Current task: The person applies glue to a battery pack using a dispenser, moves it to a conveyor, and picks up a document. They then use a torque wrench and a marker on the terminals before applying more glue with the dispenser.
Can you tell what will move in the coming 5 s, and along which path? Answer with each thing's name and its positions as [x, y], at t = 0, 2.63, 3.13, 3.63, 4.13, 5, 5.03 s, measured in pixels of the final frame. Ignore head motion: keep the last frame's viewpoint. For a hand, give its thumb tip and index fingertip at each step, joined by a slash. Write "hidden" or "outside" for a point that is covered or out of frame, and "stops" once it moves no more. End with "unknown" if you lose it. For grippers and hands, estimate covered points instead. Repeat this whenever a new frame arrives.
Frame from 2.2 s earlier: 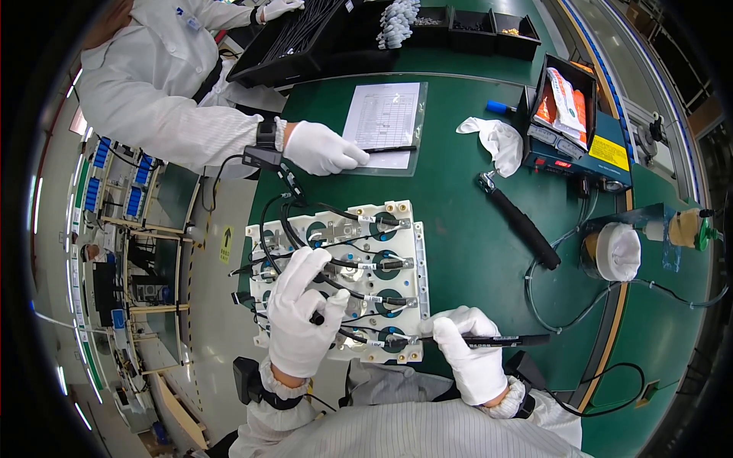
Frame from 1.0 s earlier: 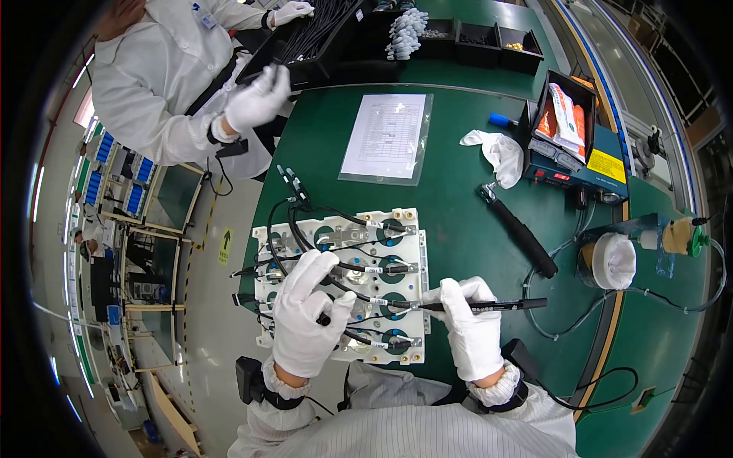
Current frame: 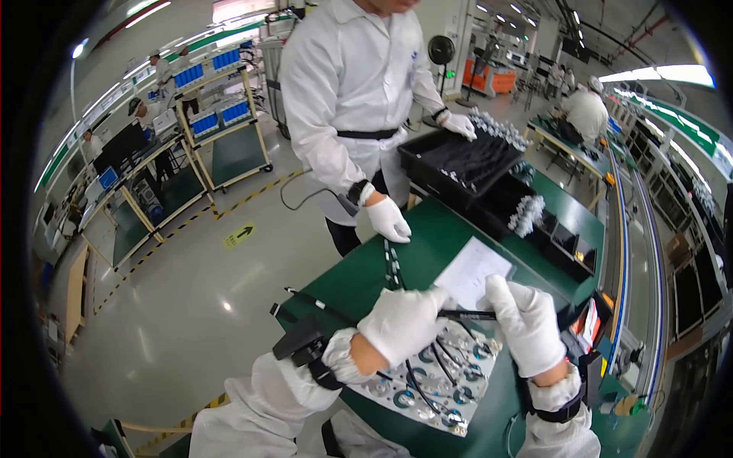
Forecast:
black marker pen: [472, 315] [528, 328] stops
white and blue battery pack with cables: [429, 372] [430, 366] [413, 362] [398, 343] [417, 362] [444, 369] [446, 368]
left hand: [444, 309]/[430, 304] [323, 378]/[368, 318] [338, 332]/[335, 325] [369, 407]/[371, 402] [376, 301]/[371, 284] [362, 323]/[364, 299] [356, 311]/[361, 283]
right hand: [493, 289]/[498, 295] [402, 451]/[389, 442] [442, 425]/[414, 427] [432, 414]/[420, 415] [436, 413]/[413, 422] [512, 369]/[490, 383] [512, 375]/[491, 387]

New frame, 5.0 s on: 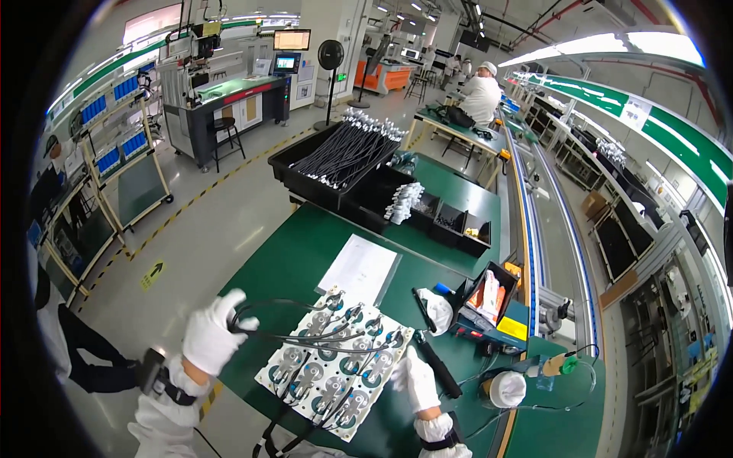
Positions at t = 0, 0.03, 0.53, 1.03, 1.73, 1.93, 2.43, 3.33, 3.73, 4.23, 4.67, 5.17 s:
left hand: [246, 334]/[241, 311] [238, 323]/[234, 296] [252, 373]/[240, 351] [290, 383]/[280, 378] [308, 401]/[300, 393] [306, 395]/[300, 387] [303, 378]/[299, 368] [325, 415]/[315, 410] [318, 404]/[309, 404] [328, 425]/[326, 415] [333, 430]/[334, 422] [344, 425]/[337, 421]
right hand: [412, 351]/[395, 369] [414, 356]/[397, 372] [337, 372]/[335, 364] [298, 367]/[298, 363] [318, 383]/[316, 373] [327, 383]/[318, 377] [322, 382]/[330, 378] [349, 400]/[341, 396] [335, 395]/[337, 392] [335, 435]/[338, 422] [336, 429]/[344, 422] [340, 416]/[351, 416]

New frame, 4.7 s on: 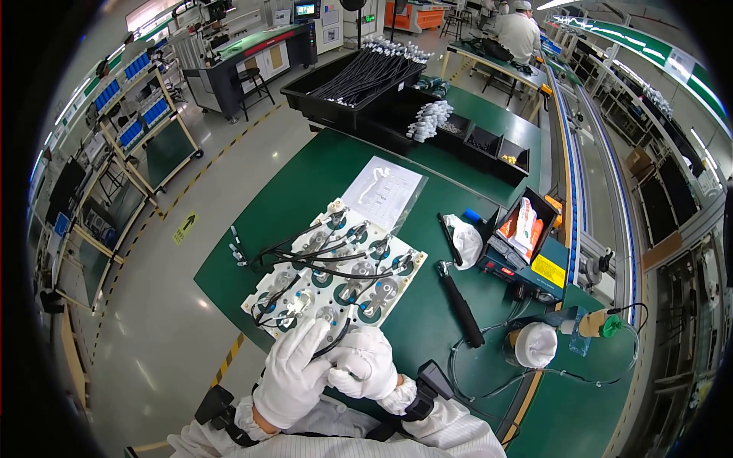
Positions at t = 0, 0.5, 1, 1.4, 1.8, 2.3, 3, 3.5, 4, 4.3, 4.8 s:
glue dispenser syringe with green top: [593, 324] [593, 324] hidden hidden hidden hidden [341, 331] [306, 339] [305, 341] [305, 343] [359, 328]
left hand: [324, 371]/[325, 362] [336, 367]/[329, 361] [350, 357]/[346, 315] [339, 366]/[331, 340] [295, 338]/[276, 317] [297, 310]/[287, 312] [301, 325]/[288, 314] [301, 329]/[289, 315] [301, 327]/[287, 314] [301, 326]/[285, 312] [291, 335]/[273, 318]
right hand: [324, 370]/[334, 362] [332, 355]/[344, 357] [365, 341]/[373, 329] [459, 341]/[448, 326] [601, 321]/[608, 314] [609, 321]/[612, 313] [326, 340]/[355, 314] [298, 349]/[308, 331] [295, 351]/[304, 329] [291, 351]/[300, 329] [365, 344]/[383, 303]

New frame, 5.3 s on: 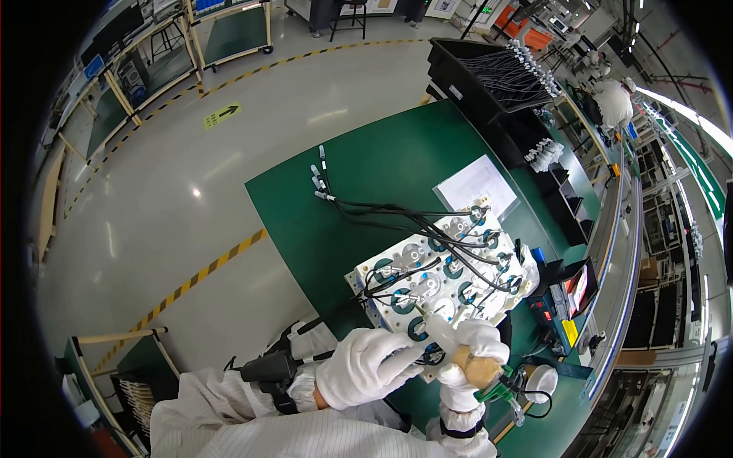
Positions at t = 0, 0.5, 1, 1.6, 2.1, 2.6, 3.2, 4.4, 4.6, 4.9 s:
glue dispenser syringe with green top: [475, 366] [472, 366] [488, 389] [470, 397] [462, 403] [507, 390] [500, 390] [552, 334] [613, 374] [664, 400]
left hand: [411, 371]/[419, 350] [406, 370]/[418, 350] [415, 357]/[420, 345] [404, 359]/[416, 349] [405, 357]/[416, 348] [406, 348]/[399, 344] [402, 345]/[392, 340] [414, 379]/[409, 364] [401, 369]/[390, 358] [397, 361]/[386, 348]
right hand: [420, 376]/[475, 348] [413, 374]/[468, 349] [431, 401]/[486, 373] [414, 406]/[469, 381] [406, 412]/[462, 382] [509, 405]/[507, 371] [498, 402]/[494, 368] [558, 331]/[559, 311] [627, 378]/[623, 351] unknown

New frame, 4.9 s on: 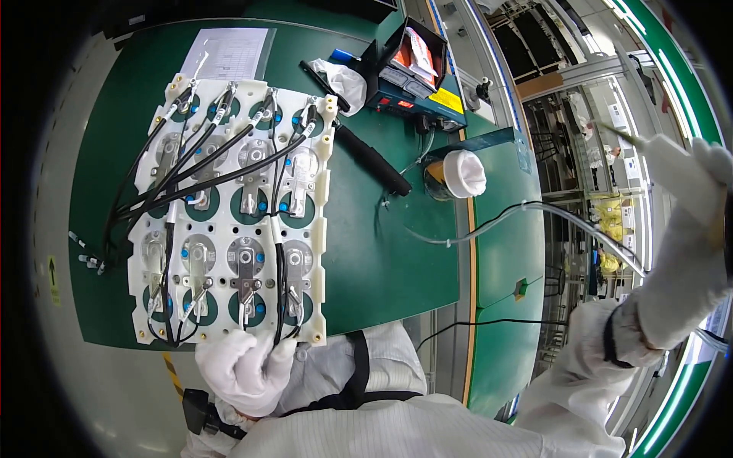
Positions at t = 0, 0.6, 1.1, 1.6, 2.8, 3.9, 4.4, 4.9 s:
glue dispenser syringe with green top: [704, 195] hidden [141, 137] [140, 153] [200, 165] [233, 177] [240, 173] [476, 344]
left hand: [283, 338]/[260, 341] [305, 320]/[281, 338] [329, 326]/[296, 323] [330, 330]/[298, 327] [325, 327]/[296, 326] [324, 334]/[289, 337] [328, 336]/[302, 335] [303, 340]/[297, 335]

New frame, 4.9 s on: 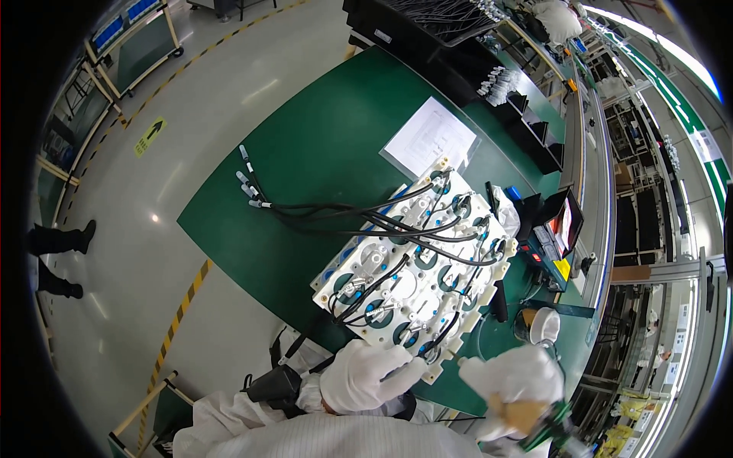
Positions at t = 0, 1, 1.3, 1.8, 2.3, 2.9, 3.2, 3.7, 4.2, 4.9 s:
white and blue battery pack with cables: [415, 266] [415, 266] [415, 266] [415, 266] [433, 272] [403, 251] [405, 279] [418, 273] [392, 205] [367, 209]
glue dispenser syringe with green top: [523, 412] [414, 433] [434, 418] [621, 384] [586, 323] hidden hidden hidden hidden [582, 317]
left hand: [413, 371]/[414, 366] [408, 362]/[404, 363] [406, 368]/[398, 365] [291, 232]/[302, 173] [293, 246]/[309, 222] [409, 363]/[353, 311] [401, 356]/[347, 295] [391, 365]/[334, 271] [315, 198]/[308, 225] [313, 271]/[284, 254]
right hand: [454, 424]/[483, 400] [395, 415]/[397, 412] [408, 411]/[414, 392] [634, 370]/[633, 369] [584, 312]/[581, 319] [493, 222]/[462, 206] [481, 277]/[461, 267] [513, 288]/[501, 269] [464, 184]/[472, 206] [415, 249]/[421, 247]

